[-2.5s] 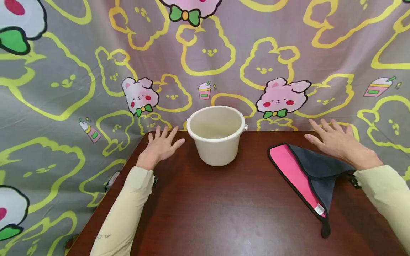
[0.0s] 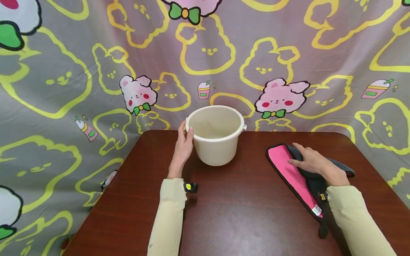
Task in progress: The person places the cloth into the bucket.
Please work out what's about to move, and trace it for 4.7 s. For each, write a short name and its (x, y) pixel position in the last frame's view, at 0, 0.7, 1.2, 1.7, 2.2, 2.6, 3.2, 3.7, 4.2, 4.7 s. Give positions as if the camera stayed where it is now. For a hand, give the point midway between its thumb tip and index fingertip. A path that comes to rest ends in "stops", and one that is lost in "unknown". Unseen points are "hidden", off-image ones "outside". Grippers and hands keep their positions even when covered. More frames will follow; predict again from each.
pink and dark gray cloth: (307, 176) (306, 181) (301, 181) (289, 163) (279, 150) (268, 136) (261, 112) (245, 101) (217, 109) (218, 125)
right hand: (291, 154) (289, 171) (294, 166) (294, 150) (291, 137) (282, 125) (276, 99) (260, 91) (232, 98) (236, 109)

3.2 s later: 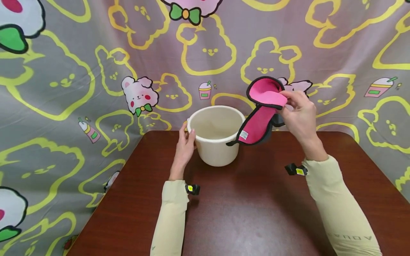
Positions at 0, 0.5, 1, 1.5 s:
pink and dark gray cloth: (262, 112) (246, 102) (218, 110) (219, 125)
right hand: (277, 99) (261, 91) (233, 98) (237, 109)

